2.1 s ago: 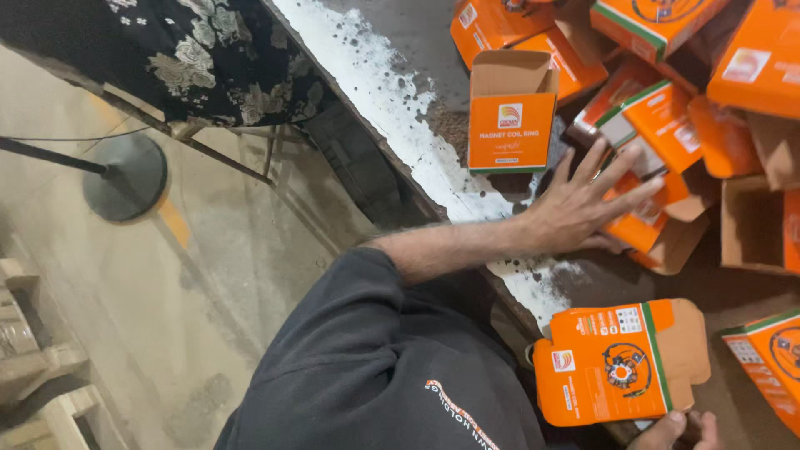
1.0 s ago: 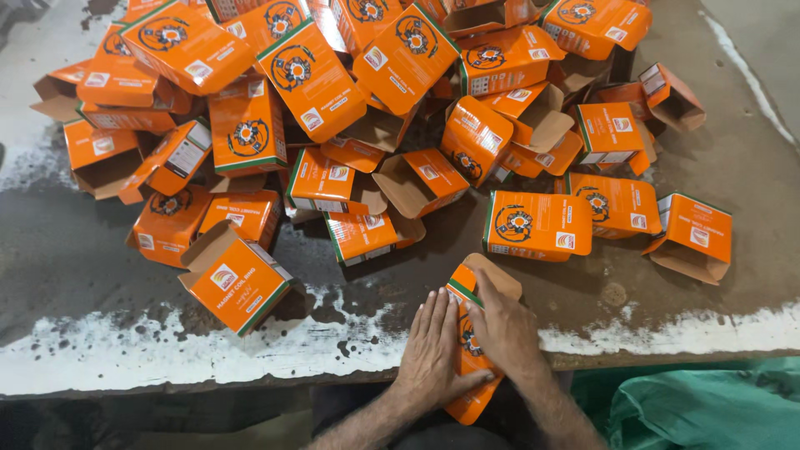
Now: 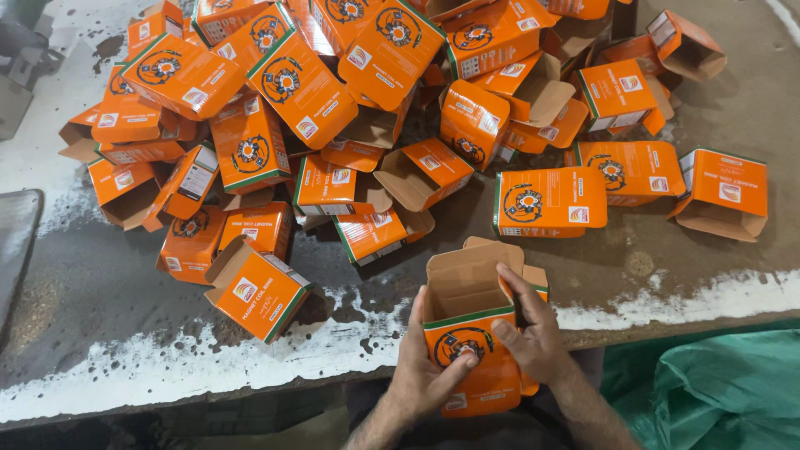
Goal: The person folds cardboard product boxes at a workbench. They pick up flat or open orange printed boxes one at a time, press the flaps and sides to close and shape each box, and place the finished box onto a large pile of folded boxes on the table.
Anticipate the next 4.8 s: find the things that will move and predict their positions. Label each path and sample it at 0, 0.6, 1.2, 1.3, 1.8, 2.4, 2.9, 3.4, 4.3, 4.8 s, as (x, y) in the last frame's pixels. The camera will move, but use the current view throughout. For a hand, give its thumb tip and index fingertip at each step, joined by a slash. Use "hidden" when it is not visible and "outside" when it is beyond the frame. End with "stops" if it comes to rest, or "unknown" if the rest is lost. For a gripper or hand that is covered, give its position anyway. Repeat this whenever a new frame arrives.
orange printed cardboard box: (472, 337) (466, 353) (469, 367) (470, 371) (480, 392) (494, 389) (478, 391) (457, 363) (316, 165) (229, 43)
orange printed cardboard box: (532, 290) (532, 290) (532, 290) (532, 290) (532, 290) (532, 290) (532, 290) (532, 290) (493, 330) (474, 340)
left hand: (470, 355)/(427, 289) (460, 335)/(434, 290) (474, 375)/(429, 289) (472, 372)/(430, 292) (469, 373)/(441, 308) (462, 389)/(456, 334) (459, 377)/(441, 324) (435, 365)/(419, 309) (508, 355)/(481, 298) (486, 337)/(458, 286)
right hand: (497, 323)/(499, 272) (503, 342)/(528, 334) (479, 360)/(464, 328) (477, 364)/(461, 330) (484, 376)/(469, 342) (507, 366)/(490, 338) (481, 398)/(469, 341) (555, 302)/(549, 271) (504, 315)/(503, 282) (471, 300)/(470, 260)

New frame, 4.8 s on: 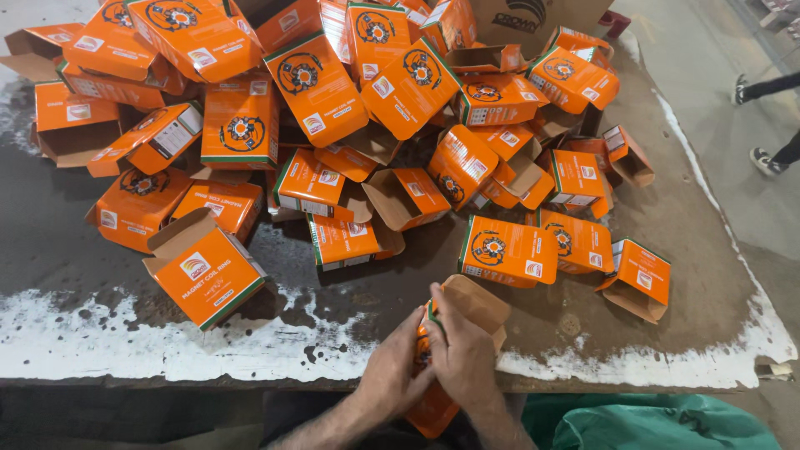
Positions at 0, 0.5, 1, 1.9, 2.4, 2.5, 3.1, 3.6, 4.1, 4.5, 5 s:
orange printed cardboard box: (450, 356) (412, 348) (427, 368) (403, 381) (416, 391) (418, 392) (436, 401) (429, 398) (425, 408) (429, 411) (421, 402)
left hand: (433, 365)/(418, 310) (396, 346)/(372, 296) (424, 378)/(404, 299) (417, 379)/(390, 292) (425, 375)/(403, 303) (425, 374)/(404, 304) (429, 393)/(413, 316) (432, 388)/(412, 315) (419, 411)/(405, 343) (419, 415)/(408, 341) (415, 402)/(402, 337)
right hand: (429, 326)/(437, 288) (436, 327)/(463, 275) (470, 345)/(454, 330) (440, 368)/(453, 366) (428, 384)/(427, 358) (430, 387)/(430, 361) outside/(658, 441) (447, 388)/(435, 356) (443, 400)/(442, 368) (460, 394)/(453, 363) (434, 414)/(428, 366)

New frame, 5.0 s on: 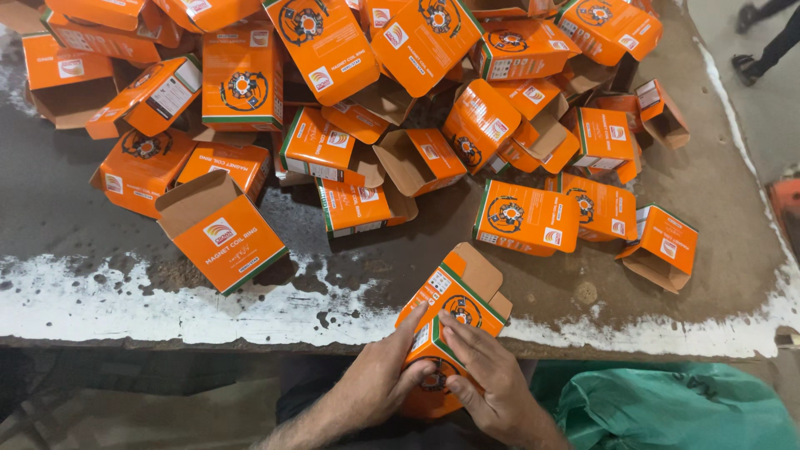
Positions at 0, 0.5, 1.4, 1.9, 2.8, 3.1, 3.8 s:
orange printed cardboard box: (438, 369) (428, 363) (457, 362) (450, 349) hidden hidden hidden
orange printed cardboard box: (460, 297) (460, 297) (460, 297) (460, 297) (462, 323) (482, 334) (465, 347)
left hand: (431, 368)/(418, 304) (418, 353)/(402, 296) (447, 370)/(429, 293) (442, 358)/(444, 280) (454, 362)/(437, 298) (453, 356)/(437, 293) (434, 356)/(408, 282)
right hand: (450, 380)/(445, 334) (469, 373)/(464, 343) (495, 307)/(501, 292) (493, 308)/(499, 292) (460, 326)/(473, 291) (457, 322)/(476, 280) (466, 332)/(485, 285)

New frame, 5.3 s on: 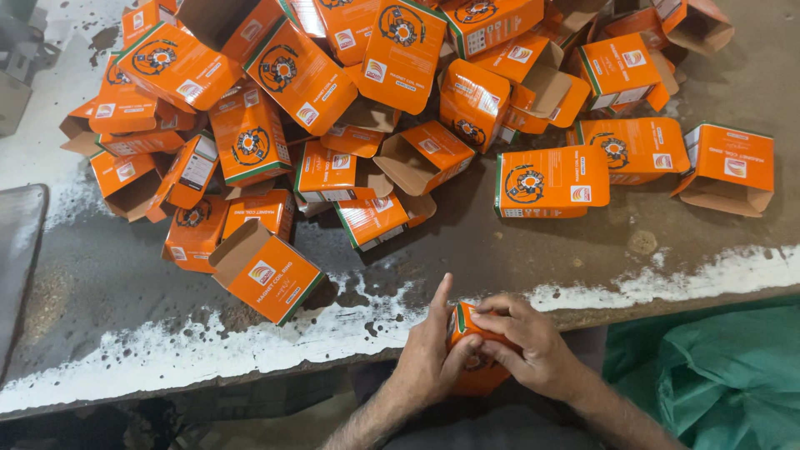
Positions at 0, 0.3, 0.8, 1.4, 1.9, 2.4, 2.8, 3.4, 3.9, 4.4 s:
orange printed cardboard box: (478, 350) (485, 353) (485, 355) (492, 352) (479, 351) (475, 332) (486, 325) (196, 274) (167, 216) hidden
left hand: (476, 339)/(443, 276) (482, 339)/(452, 281) (479, 342)/(455, 286) (482, 372)/(467, 313) (477, 356)/(454, 301) (461, 344)/(432, 295) (476, 353)/(447, 293) (406, 298)/(310, 253) (367, 193)/(251, 170) (395, 111)/(313, 70)
right hand: (483, 350)/(476, 321) (493, 351)/(479, 318) (498, 350)/(487, 318) (530, 333)/(520, 312) (498, 361)/(484, 320) (511, 346)/(510, 320) (539, 292)/(523, 275) (501, 282)/(503, 264) (491, 264)/(492, 247) (490, 267)/(491, 249)

